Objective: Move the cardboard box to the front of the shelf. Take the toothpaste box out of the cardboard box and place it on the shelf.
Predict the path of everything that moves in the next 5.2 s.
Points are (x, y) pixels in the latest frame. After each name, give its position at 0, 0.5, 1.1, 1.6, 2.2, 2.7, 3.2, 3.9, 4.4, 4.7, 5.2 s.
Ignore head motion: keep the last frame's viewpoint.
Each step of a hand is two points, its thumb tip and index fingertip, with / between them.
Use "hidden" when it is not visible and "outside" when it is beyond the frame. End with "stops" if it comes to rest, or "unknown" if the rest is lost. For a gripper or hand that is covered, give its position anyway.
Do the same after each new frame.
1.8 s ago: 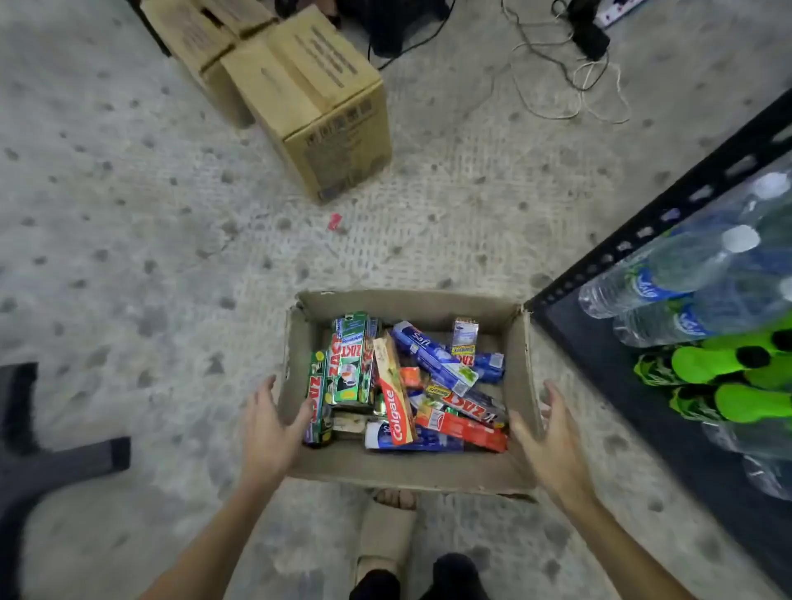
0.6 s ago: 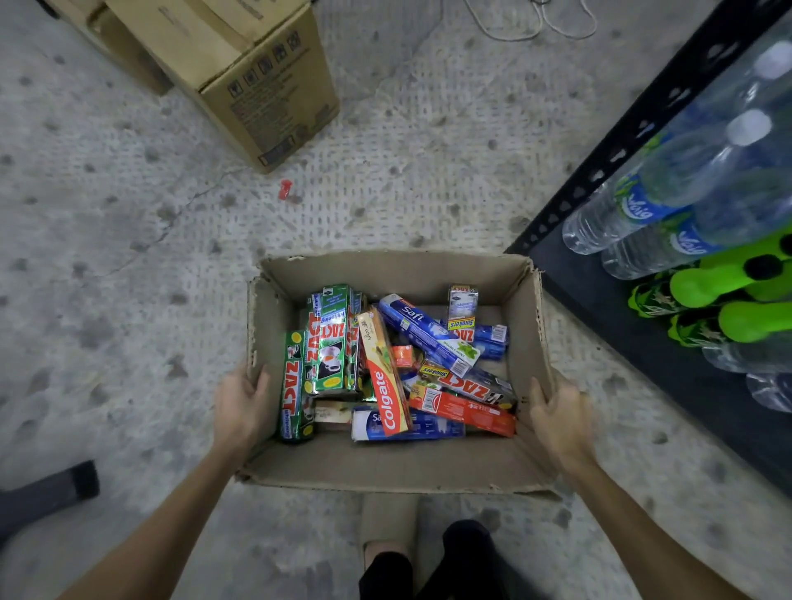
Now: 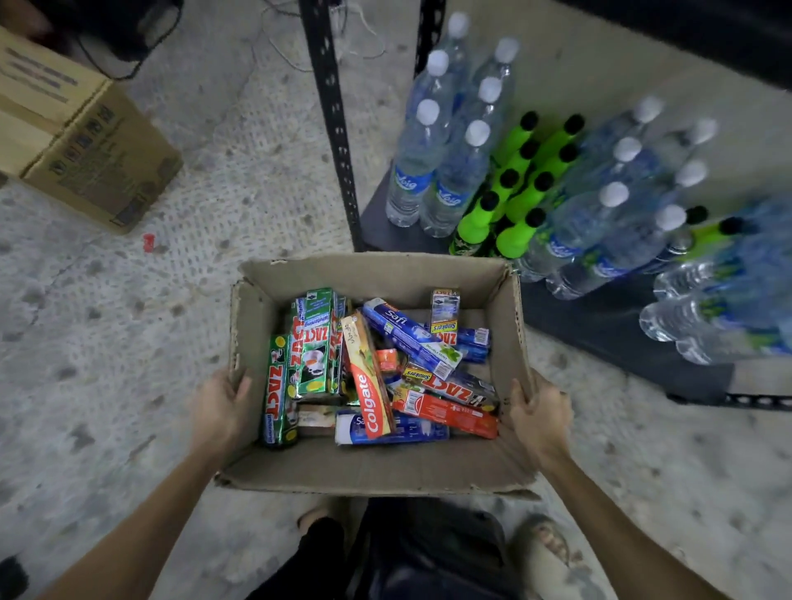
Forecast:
open cardboard box: (381, 375) (540, 416) (535, 402) (519, 407) (518, 404) (539, 414) stops
green Zact toothpaste box: (316, 344) (316, 344) (316, 344) (316, 344) (316, 344) (316, 344) (464, 337) (511, 327) (766, 285) outside outside
red and cream Colgate box: (366, 375) (366, 375) (366, 375) (366, 375) (366, 375) (366, 375) (505, 381) (607, 392) outside hidden outside
left hand: (248, 375)/(252, 399) (394, 368)/(392, 388) (422, 353)/(422, 373) (409, 347)/(408, 359) (408, 343)/(404, 350) (458, 366)/(445, 344) (462, 357)/(441, 335) (489, 343)/(477, 311) (652, 310)/(664, 222) outside outside
right hand: (521, 384)/(517, 387) (658, 476)/(659, 473) (615, 445)/(615, 448) (603, 439)/(604, 443) (601, 434)/(603, 441) (541, 399)/(564, 389) (474, 396)/(506, 377) (567, 396)/(592, 369) outside unknown

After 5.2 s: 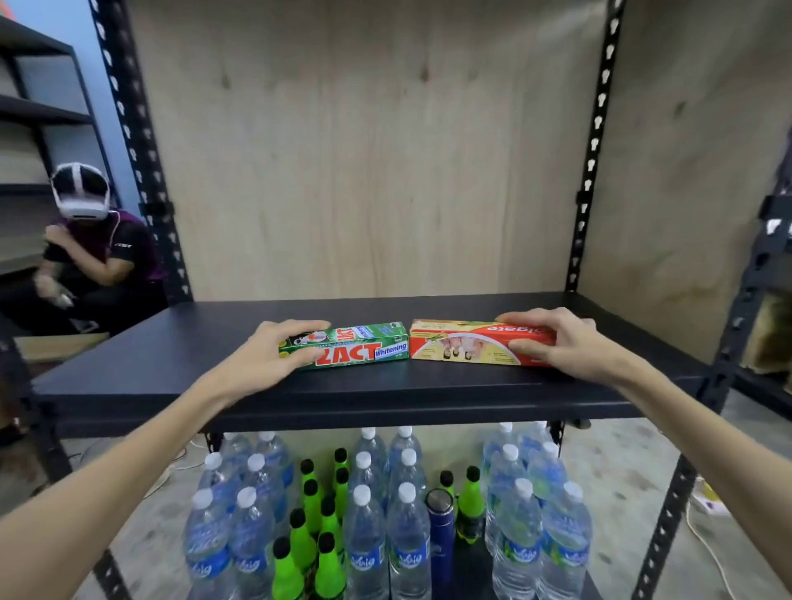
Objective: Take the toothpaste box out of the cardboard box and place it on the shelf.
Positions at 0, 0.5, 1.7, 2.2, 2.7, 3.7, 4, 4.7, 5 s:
green Zact toothpaste box: (346, 345) (379, 318) (386, 294) (384, 288) stops
red and cream Colgate box: (483, 343) (485, 312) (471, 289) stops
left hand: (321, 349)/(329, 324) (363, 321)/(367, 298) (377, 297)/(357, 276) (388, 313)/(353, 285) (380, 457)/(355, 408) outside outside outside outside
right hand: (509, 339)/(498, 315) (513, 307)/(503, 286) (492, 290)/(509, 267) (486, 310)/(514, 277) (438, 449)/(472, 402) outside outside outside outside

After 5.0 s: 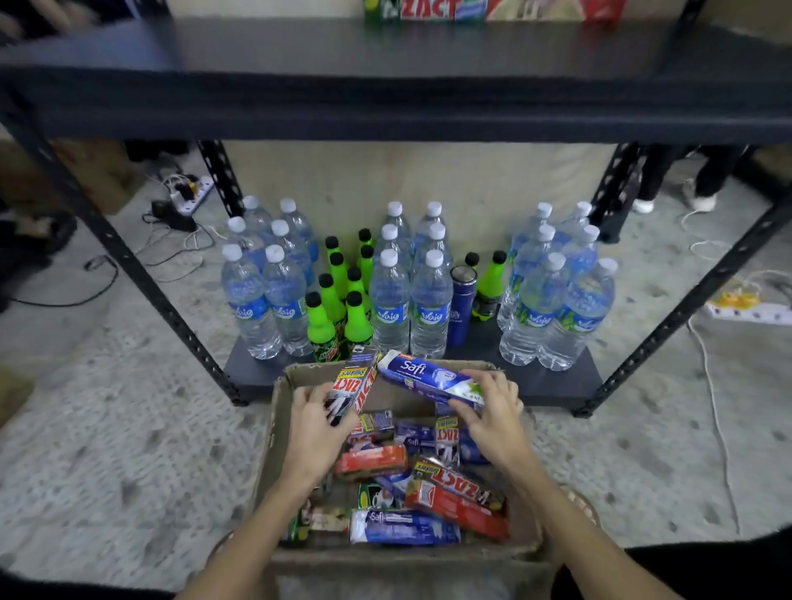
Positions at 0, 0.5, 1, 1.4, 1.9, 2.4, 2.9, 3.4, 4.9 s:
silver Zact Smokers box: (351, 387) (328, 243) (379, 43) (418, 35) (436, 27) (434, 29) (434, 20) (427, 18) (427, 18)
blue Safi toothpaste box: (433, 380) (504, 238) (616, 25) (596, 29) (562, 31) (547, 30) (556, 3) stops
silver Zact Smokers box: (459, 485) (459, 485) hidden hidden hidden hidden hidden hidden (444, 468)
left hand: (353, 410)/(340, 388) (319, 293)/(309, 246) (353, 56)/outside (396, 32)/(399, 2) (417, 14)/outside (421, 6)/outside (437, 0)/outside (459, 94)/(431, 33) (394, 469)/(396, 434)
right hand: (452, 400)/(459, 373) (538, 273)/(552, 227) (666, 62)/outside (643, 29)/outside (608, 16)/outside (590, 17)/outside (571, 4)/outside (504, 87)/(556, 15) (425, 465)/(426, 432)

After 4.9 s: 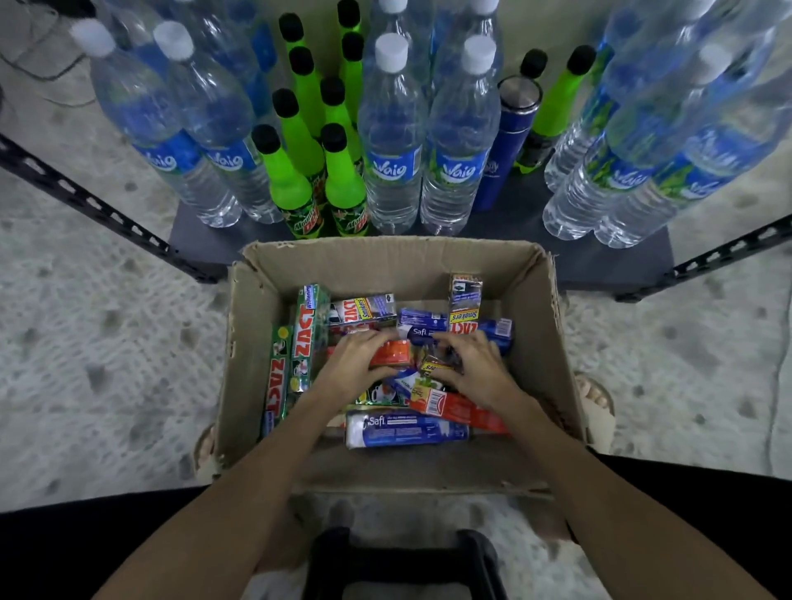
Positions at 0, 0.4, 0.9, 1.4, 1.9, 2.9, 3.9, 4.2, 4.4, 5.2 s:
red and cream Colgate box: (374, 354) (377, 334) (375, 218) hidden hidden hidden outside outside outside outside
silver Zact Smokers box: (458, 372) (456, 342) (542, 249) hidden hidden hidden outside hidden hidden hidden
left hand: (396, 371)/(399, 329) (397, 348)/(392, 315) (405, 240)/(390, 147) unknown
right hand: (434, 368)/(438, 328) (438, 351)/(442, 311) (513, 242)/(540, 130) unknown

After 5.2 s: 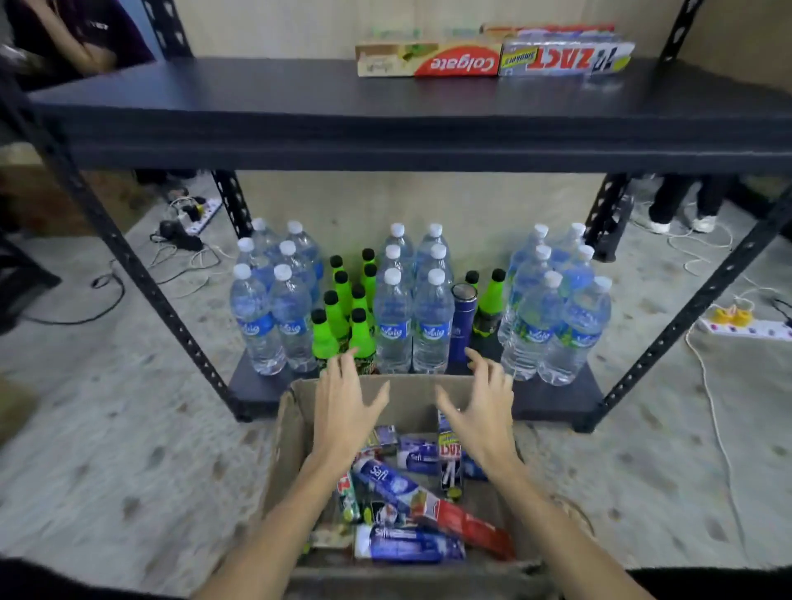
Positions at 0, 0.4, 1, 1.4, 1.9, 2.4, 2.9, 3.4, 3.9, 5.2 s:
green Zact toothpaste box: (346, 495) (339, 458) (338, 456) (349, 422) (351, 337) (376, 122) (427, 25) (424, 54) (429, 64) (429, 69)
red and cream Colgate box: (462, 525) (462, 525) (453, 521) (430, 454) (456, 346) (566, 148) (593, 69) (570, 70) (555, 69) (577, 57)
left hand: (387, 382)/(357, 351) (358, 471)/(330, 460) (352, 469)/(332, 463) (359, 443)/(345, 421) (365, 361)/(343, 327) (393, 190)/(371, 112) (433, 62)/(440, 4) (456, 63)/(459, 40) (461, 60)/(445, 23) (403, 309)/(363, 267)
right hand: (439, 387)/(468, 351) (421, 499)/(436, 464) (451, 541)/(447, 500) (426, 475)/(432, 436) (452, 377)/(470, 316) (563, 198)/(596, 132) (596, 92)/(614, 43) (580, 62)/(585, 40) (562, 60)/(573, 22) (450, 315)/(489, 271)

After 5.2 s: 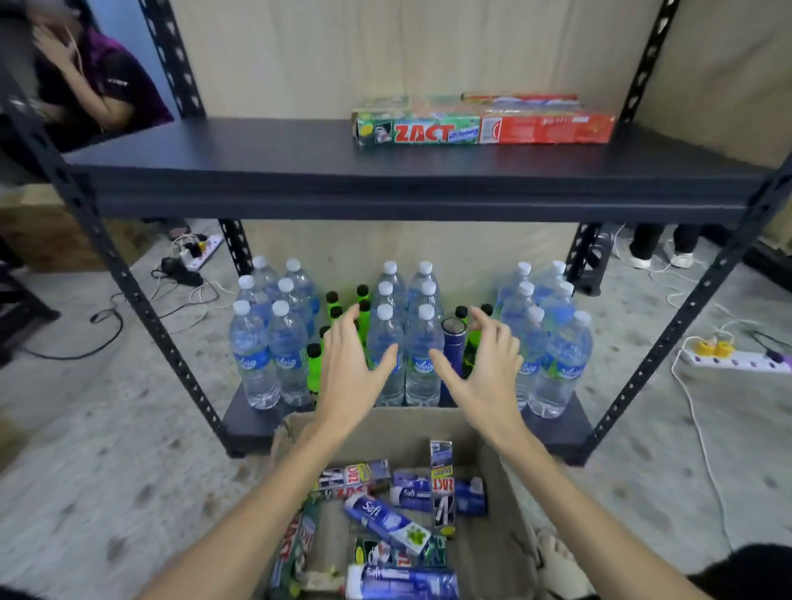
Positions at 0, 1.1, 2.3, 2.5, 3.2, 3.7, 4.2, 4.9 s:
silver Zact Smokers box: (350, 479) (354, 474) (368, 343) (366, 289) (414, 138) (437, 128) (437, 131) (424, 128)
silver Zact Smokers box: (442, 486) (441, 474) (482, 344) (516, 283) (570, 124) (545, 125) (543, 124) (560, 122)
left hand: (393, 343)/(356, 305) (343, 495)/(336, 467) (349, 355)/(337, 326) (338, 300)/(330, 268) (380, 130)/(374, 116) (414, 121)/(387, 94) (419, 142)/(395, 104) (392, 288)/(355, 229)
right hand: (435, 349)/(471, 309) (427, 497)/(457, 468) (485, 374)/(499, 329) (522, 324)/(531, 268) (576, 142)/(574, 109) (555, 130)/(549, 104) (553, 129)/(557, 99) (468, 278)/(502, 231)

